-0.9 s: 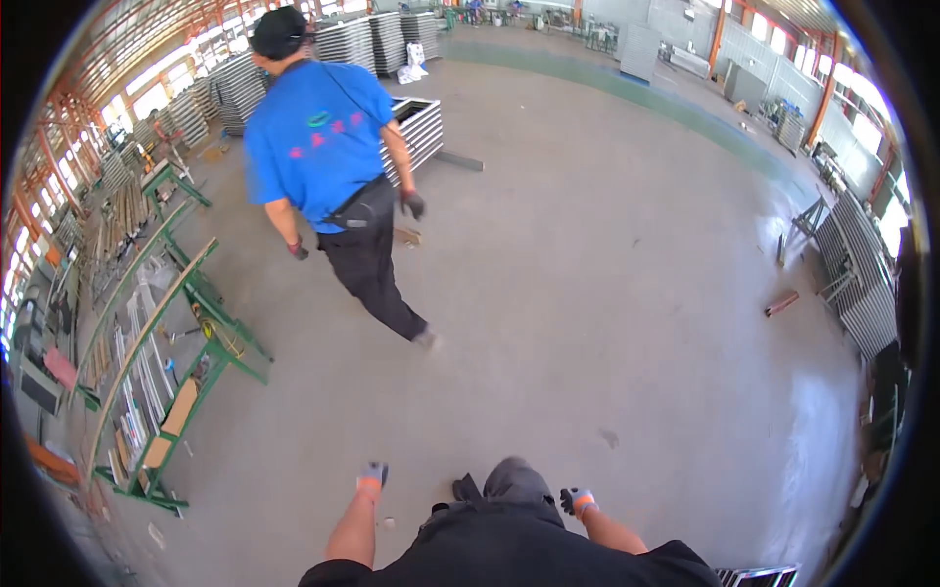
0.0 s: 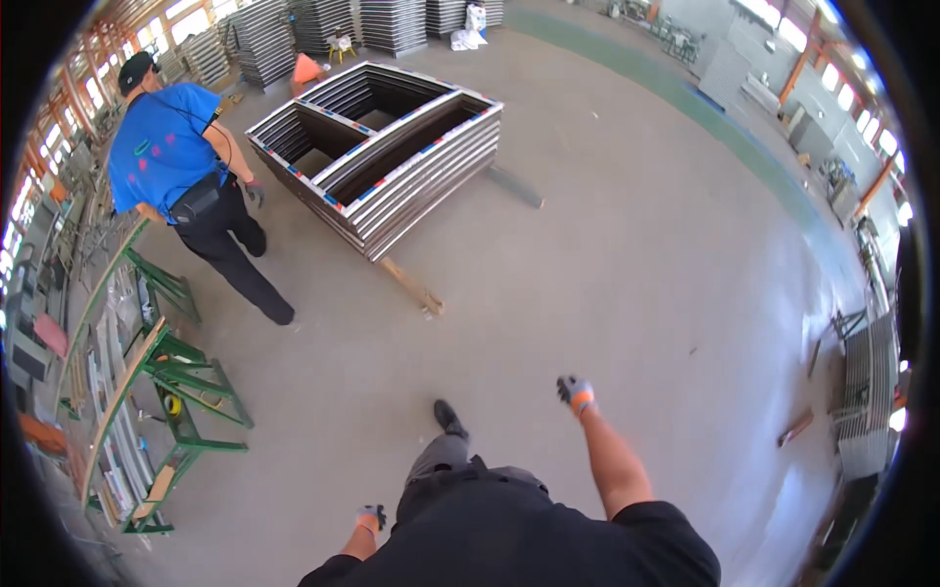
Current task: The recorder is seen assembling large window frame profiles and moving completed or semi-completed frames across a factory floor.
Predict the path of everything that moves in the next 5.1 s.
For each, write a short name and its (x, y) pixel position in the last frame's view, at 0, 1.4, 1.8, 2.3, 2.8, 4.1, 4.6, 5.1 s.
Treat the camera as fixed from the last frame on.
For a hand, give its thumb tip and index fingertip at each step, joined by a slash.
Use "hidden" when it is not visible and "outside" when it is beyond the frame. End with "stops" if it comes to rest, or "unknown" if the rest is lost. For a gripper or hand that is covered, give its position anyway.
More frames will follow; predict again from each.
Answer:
large brown window frame with white protective tape: (361, 125) (321, 107) (333, 117) (335, 104) (272, 118) (93, 253) (62, 332) (60, 389)
left hand: (379, 503)/(382, 509) (326, 302)/(307, 314) (349, 308)/(345, 313) (351, 257)/(342, 274) (313, 329)/(308, 345) (432, 533)/(432, 527) outside outside
right hand: (557, 376)/(556, 382) (407, 194)/(413, 186) (435, 210)/(441, 210) (452, 205)/(451, 210) (366, 196)/(368, 200) (160, 310)/(176, 319) (137, 401)/(148, 404) (137, 470)/(142, 467)

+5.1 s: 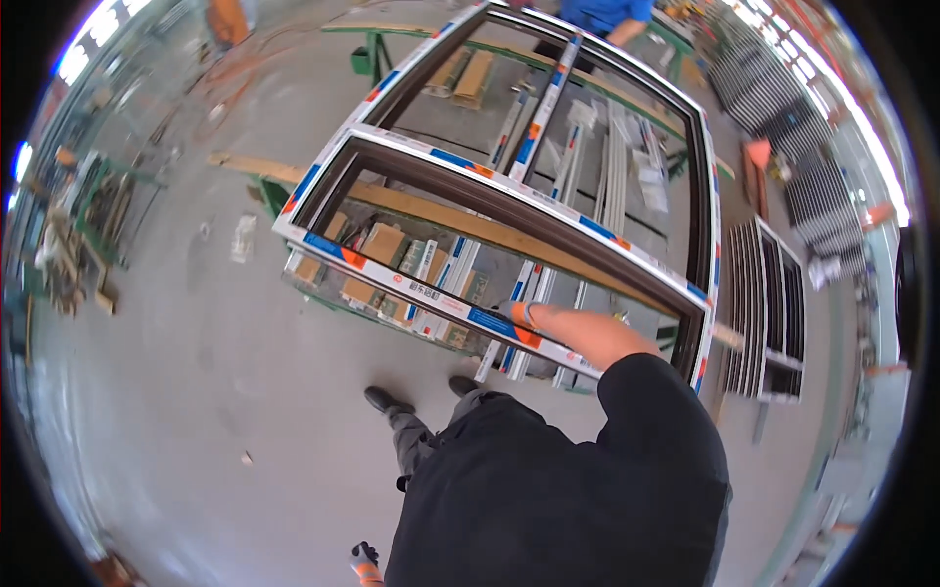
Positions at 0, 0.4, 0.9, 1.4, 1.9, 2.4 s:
large brown window frame with white protective tape: (527, 153) (518, 145) (514, 138) (533, 134) stops
long thin glazing bead strip: (514, 293) (514, 293) (457, 318) (509, 440) (499, 447) (495, 405)
left hand: (359, 541)/(362, 543) (297, 316)/(295, 298) (332, 253)/(340, 246) (360, 252)/(365, 240) (371, 264)/(376, 238) (351, 359)/(368, 332)
right hand: (495, 324)/(498, 325) (492, 323)/(505, 325) (416, 402)/(417, 398) (475, 518)/(479, 521) (508, 506)/(519, 511) (607, 436)/(619, 429)

